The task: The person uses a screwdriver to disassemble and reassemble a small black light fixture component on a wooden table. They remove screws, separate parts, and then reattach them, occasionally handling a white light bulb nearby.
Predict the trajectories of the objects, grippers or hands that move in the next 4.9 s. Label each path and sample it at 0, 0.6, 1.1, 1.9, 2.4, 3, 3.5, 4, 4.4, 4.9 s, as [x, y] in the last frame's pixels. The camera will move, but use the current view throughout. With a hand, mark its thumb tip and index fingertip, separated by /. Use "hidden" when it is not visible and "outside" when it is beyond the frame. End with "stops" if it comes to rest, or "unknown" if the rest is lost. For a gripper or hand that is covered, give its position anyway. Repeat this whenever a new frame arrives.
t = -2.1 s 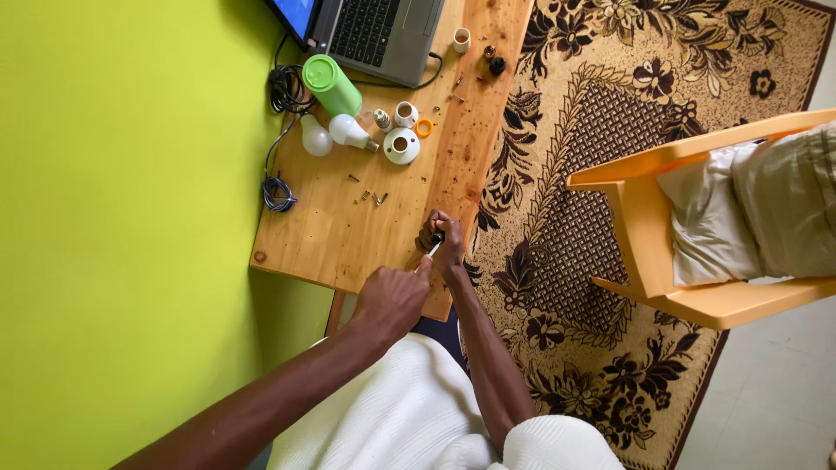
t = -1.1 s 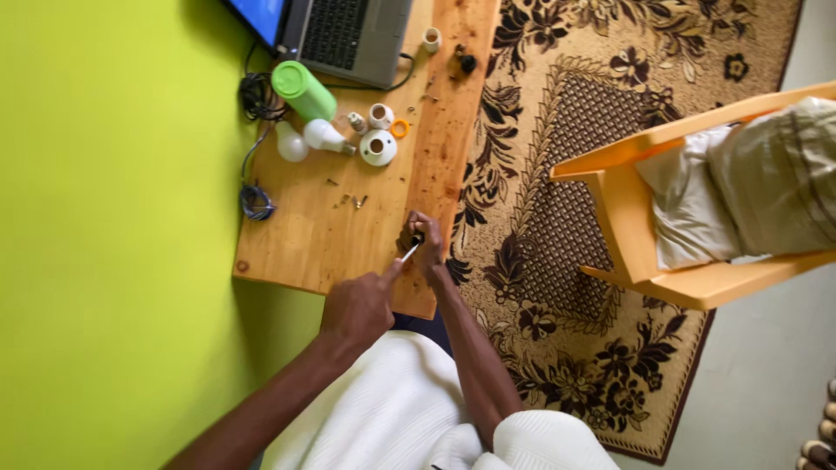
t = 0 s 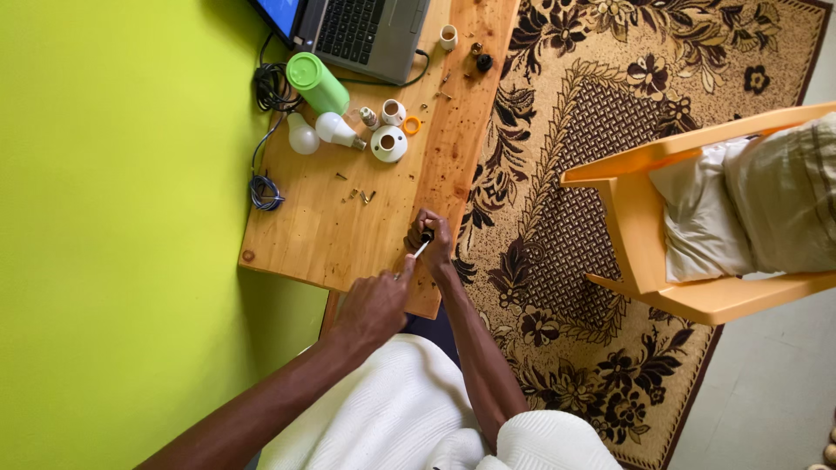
clear-handled screwdriver: [417, 253] [405, 264] [402, 260] [405, 255] [420, 220] [425, 238] [404, 256] [403, 252] [406, 250] [415, 240]
left hand: [381, 300]/[406, 259] [395, 285]/[402, 261] [390, 270]/[399, 256] [386, 273]/[409, 248] [425, 245]/[410, 224] [409, 251]/[416, 229] [393, 273]/[397, 262] [397, 270]/[399, 257] [401, 263]/[405, 250] [400, 244]/[398, 262]
right hand: [429, 218]/[424, 230] [429, 221]/[424, 232] [425, 222]/[421, 234] [428, 218]/[422, 230] [421, 218]/[411, 226] [411, 217]/[400, 230] [432, 212]/[424, 224] [431, 213]/[423, 223] stops

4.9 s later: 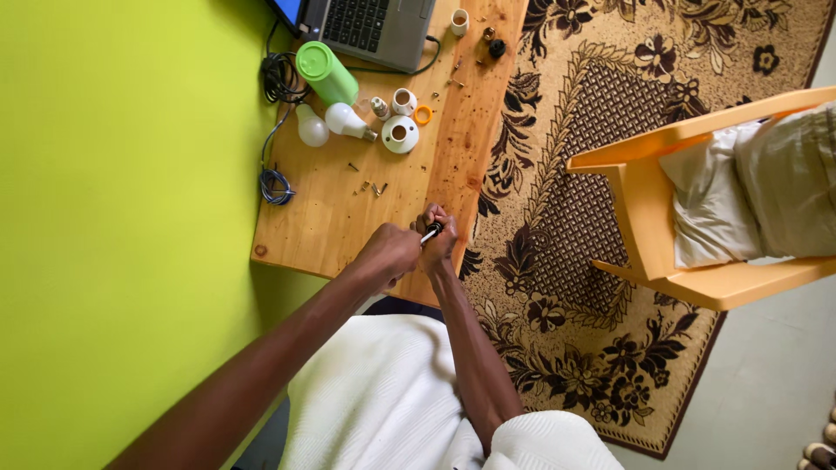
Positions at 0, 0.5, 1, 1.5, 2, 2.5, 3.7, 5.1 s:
clear-handled screwdriver: [426, 238] [437, 243] [449, 249] [436, 256] [442, 249] [447, 242] [434, 243] [370, 222]
black lamp socket insert: [436, 227] [431, 229] [427, 228] [433, 228] [434, 224] [431, 224] [427, 224] [420, 237]
left hand: [411, 242]/[409, 260] [424, 270]/[419, 263] [427, 268]/[414, 277] [411, 267]/[416, 247] [413, 253]/[427, 241] [419, 243]/[419, 261] [397, 255]/[381, 256] [417, 249]/[416, 230]
right hand: [438, 214]/[432, 221] [432, 217]/[426, 225] [428, 215]/[423, 224] [434, 211]/[427, 221] [434, 210]/[429, 220] [432, 211]/[427, 218] [430, 208]/[424, 218] [427, 220]/[407, 228]

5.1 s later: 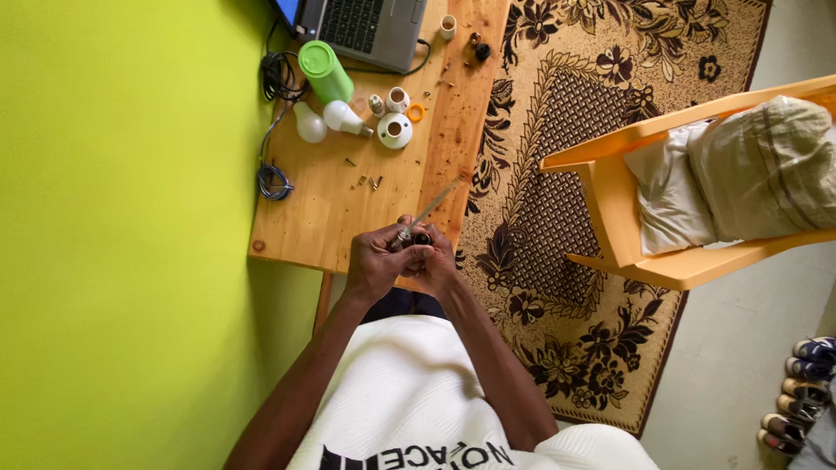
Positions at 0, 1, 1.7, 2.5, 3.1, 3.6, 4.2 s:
clear-handled screwdriver: [421, 217] [380, 202] [357, 203] [313, 206] stops
black lamp socket insert: [421, 239] [462, 227] [470, 221] [463, 205] [434, 202] [440, 201] [436, 211]
white LED light bulb: [342, 117] [342, 117] [338, 127] [377, 217] [389, 231] [386, 231] [382, 242]
left hand: [425, 250]/[422, 231] [394, 228]/[381, 219] [344, 159]/[336, 132] [400, 234]/[388, 209] [394, 223]/[404, 231] [395, 224]/[407, 222] [412, 257]/[401, 227]
right hand: [426, 222]/[408, 230] [480, 218]/[462, 222] [493, 217]/[472, 227] [488, 198]/[461, 192] [445, 198]/[431, 189] [453, 195]/[440, 188] [448, 210]/[437, 198]

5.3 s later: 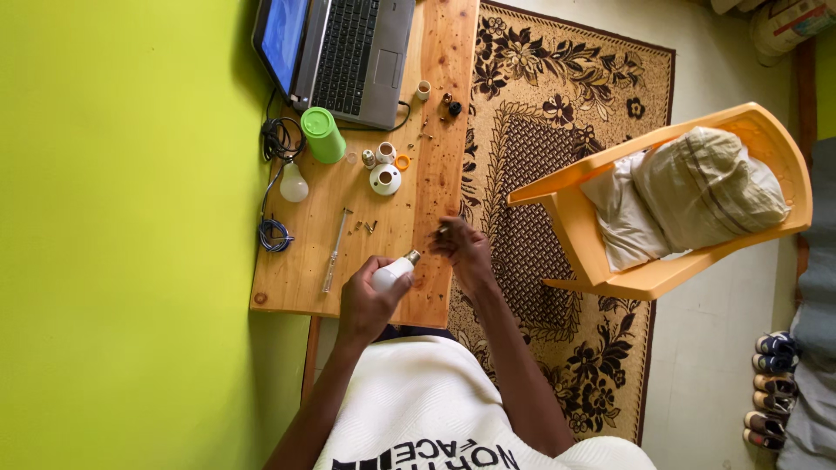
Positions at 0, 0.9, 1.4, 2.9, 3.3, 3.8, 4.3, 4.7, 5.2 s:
black lamp socket insert: [443, 238] [461, 234] [457, 241] [425, 250] [412, 252] [407, 250] [409, 251] [407, 249] [434, 241]
white LED light bulb: [393, 273] [310, 207] [317, 196] stops
small brass pin: [367, 227] [367, 227] [367, 227] hidden [406, 244] hidden hidden hidden hidden
left hand: [406, 269]/[403, 270] [322, 218]/[292, 201] [324, 211]/[299, 203] [362, 249]/[351, 240] [403, 252]/[400, 242] [398, 254]/[399, 240] [403, 250]/[405, 236] [381, 244]/[380, 240] [359, 234]/[354, 233]
right hand: [460, 224]/[441, 223] [479, 228]/[462, 229] [473, 232]/[455, 238] [426, 262]/[421, 241] [410, 263]/[407, 242] [404, 261]/[402, 242] [402, 261]/[400, 242] [404, 260]/[404, 241] [428, 252]/[433, 233]

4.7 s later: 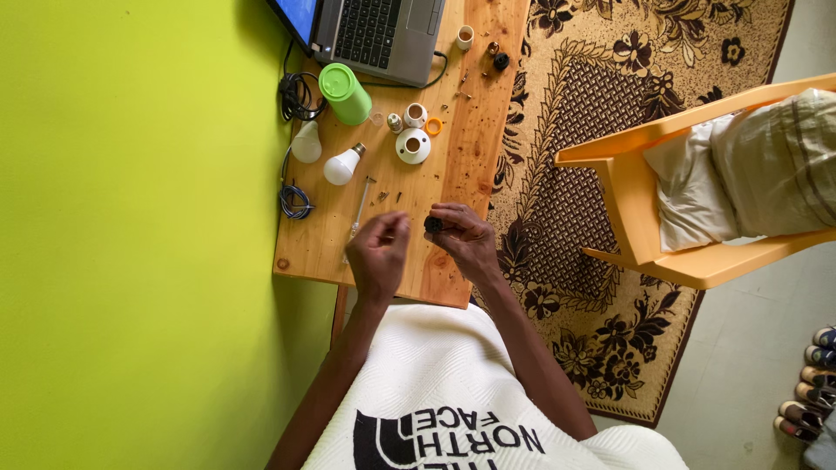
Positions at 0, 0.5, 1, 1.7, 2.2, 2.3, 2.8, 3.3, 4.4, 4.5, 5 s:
black lamp socket insert: [434, 225] [464, 218] [466, 219] [455, 220] [452, 219] [451, 220] [451, 220] [460, 219] [486, 191] [482, 192] [478, 200]
left hand: [404, 221]/[404, 215] [386, 197]/[381, 196] [389, 195]/[384, 200] [426, 230]/[424, 217] [446, 232]/[445, 222] [447, 232]/[446, 222] [444, 227]/[439, 212] [428, 229]/[429, 213] [402, 245]/[396, 226] [394, 240]/[389, 223] [390, 192]/[385, 195]
right hand: [428, 237]/[431, 216] [457, 230]/[465, 208] [459, 229]/[467, 210] [446, 229]/[456, 209] [445, 230]/[454, 209] [445, 230]/[454, 209] [444, 231]/[454, 209] [452, 230]/[467, 210] [479, 203]/[494, 178] [479, 203]/[503, 169] [472, 211]/[485, 194]

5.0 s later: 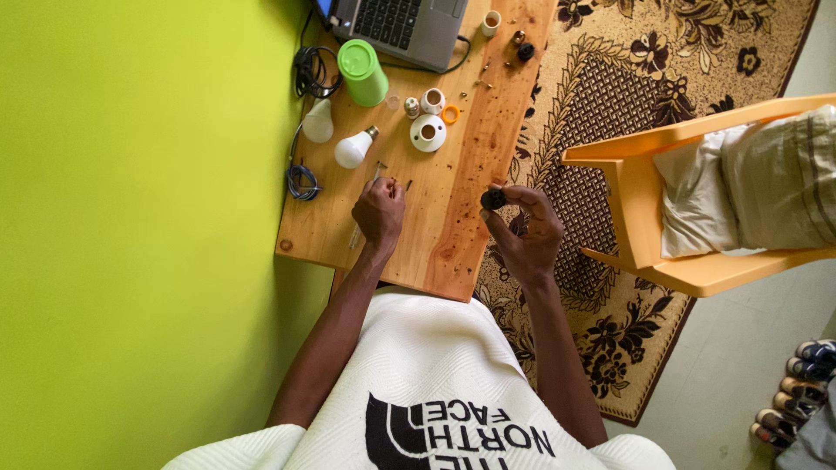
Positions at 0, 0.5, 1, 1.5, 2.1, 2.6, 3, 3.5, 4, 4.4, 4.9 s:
clear-handled screwdriver: [361, 222] [361, 222] [361, 222] [361, 222] [361, 222] [361, 222] [361, 222] [361, 222] [361, 222] [361, 222] [362, 195]
black lamp socket insert: [492, 198] [489, 210] [474, 216] [469, 215] [466, 211] [465, 213] [465, 216] [462, 218] [465, 234] [491, 233] [497, 215]
left hand: [396, 183]/[390, 185] [395, 185]/[390, 186] [459, 217]/[460, 205] [461, 220]/[463, 207] [459, 217]/[456, 206] [458, 215]/[460, 202] [457, 216]/[459, 203] [454, 224]/[458, 209] [457, 239]/[461, 221] [432, 239]/[433, 228] [354, 211]/[347, 207]
right hand: [485, 208]/[501, 192] [482, 223]/[498, 204] [475, 230]/[480, 202] [469, 231]/[473, 203] [464, 227]/[475, 204] [459, 227]/[477, 213] [451, 227]/[469, 202] [442, 230]/[467, 210] [448, 243]/[464, 222] [468, 242]/[487, 223] [479, 225]/[498, 203]

